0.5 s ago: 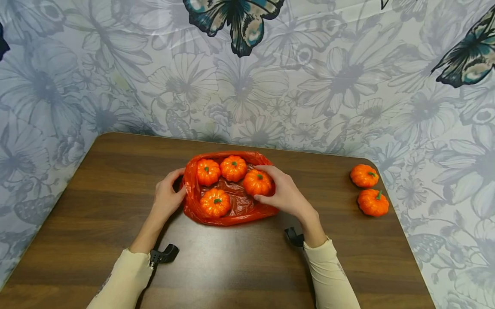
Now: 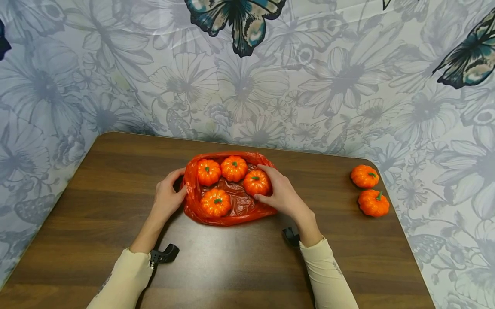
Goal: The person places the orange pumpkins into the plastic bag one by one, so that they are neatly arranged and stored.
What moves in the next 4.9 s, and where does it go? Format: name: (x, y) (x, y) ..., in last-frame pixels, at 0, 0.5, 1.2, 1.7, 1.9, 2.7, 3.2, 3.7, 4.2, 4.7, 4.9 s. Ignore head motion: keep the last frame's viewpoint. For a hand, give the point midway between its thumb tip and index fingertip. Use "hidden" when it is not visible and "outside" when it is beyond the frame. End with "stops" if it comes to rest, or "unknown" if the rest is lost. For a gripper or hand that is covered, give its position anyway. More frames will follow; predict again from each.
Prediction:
small orange pumpkin: (257, 183) (259, 175) (259, 169) stops
small orange pumpkin: (374, 203) (374, 203) (374, 203) (374, 203) (374, 203) (374, 203) (374, 203) (374, 203) (373, 203) (366, 202) (359, 198)
right hand: (256, 181) (260, 177) (264, 172) (265, 170) (269, 167) (306, 168) (344, 181) (380, 188) (374, 201) (367, 200) (360, 196)

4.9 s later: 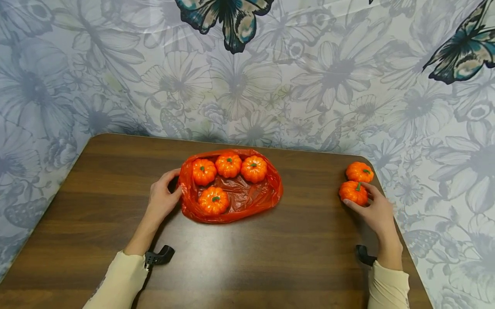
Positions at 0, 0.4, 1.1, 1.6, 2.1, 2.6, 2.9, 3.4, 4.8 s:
small orange pumpkin: (353, 194) (347, 191) (327, 183) (305, 180) (282, 178) (264, 185) (257, 190) (241, 199) (233, 189)
right hand: (356, 193) (348, 190) (328, 184) (305, 181) (281, 179) (263, 184) (255, 192) (238, 200) (244, 201)

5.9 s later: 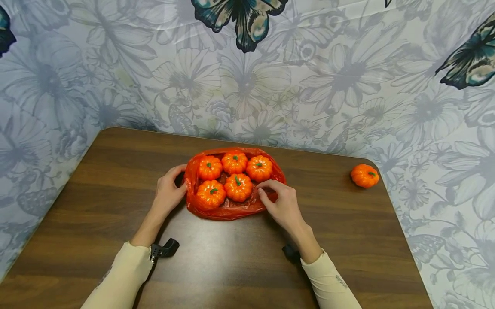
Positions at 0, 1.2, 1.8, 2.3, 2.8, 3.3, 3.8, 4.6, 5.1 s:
small orange pumpkin: (365, 176) (365, 176) (366, 176) (365, 175) (361, 176) (343, 175) (334, 177) (328, 178) (321, 176)
right hand: (258, 190) (356, 168) (371, 174) (369, 176) (364, 176) (347, 176) (338, 178) (331, 179) (323, 177)

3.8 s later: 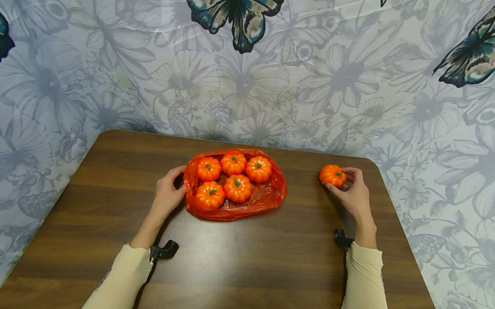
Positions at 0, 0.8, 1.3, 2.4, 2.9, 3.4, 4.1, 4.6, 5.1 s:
small orange pumpkin: (333, 177) (327, 178) (320, 176) (290, 176) (272, 185) (266, 190) stops
right hand: (338, 178) (330, 178) (322, 177) (293, 178) (274, 187) (269, 193) (270, 194) (269, 191) (277, 181)

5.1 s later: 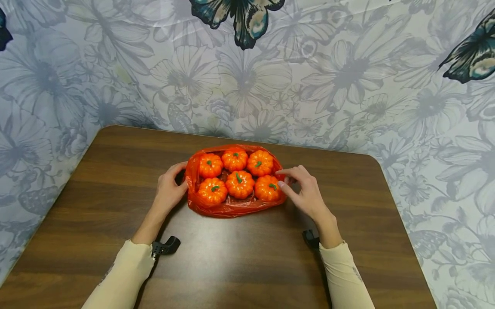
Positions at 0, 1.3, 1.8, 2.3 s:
right hand: (279, 179) (266, 158) (297, 170) unknown

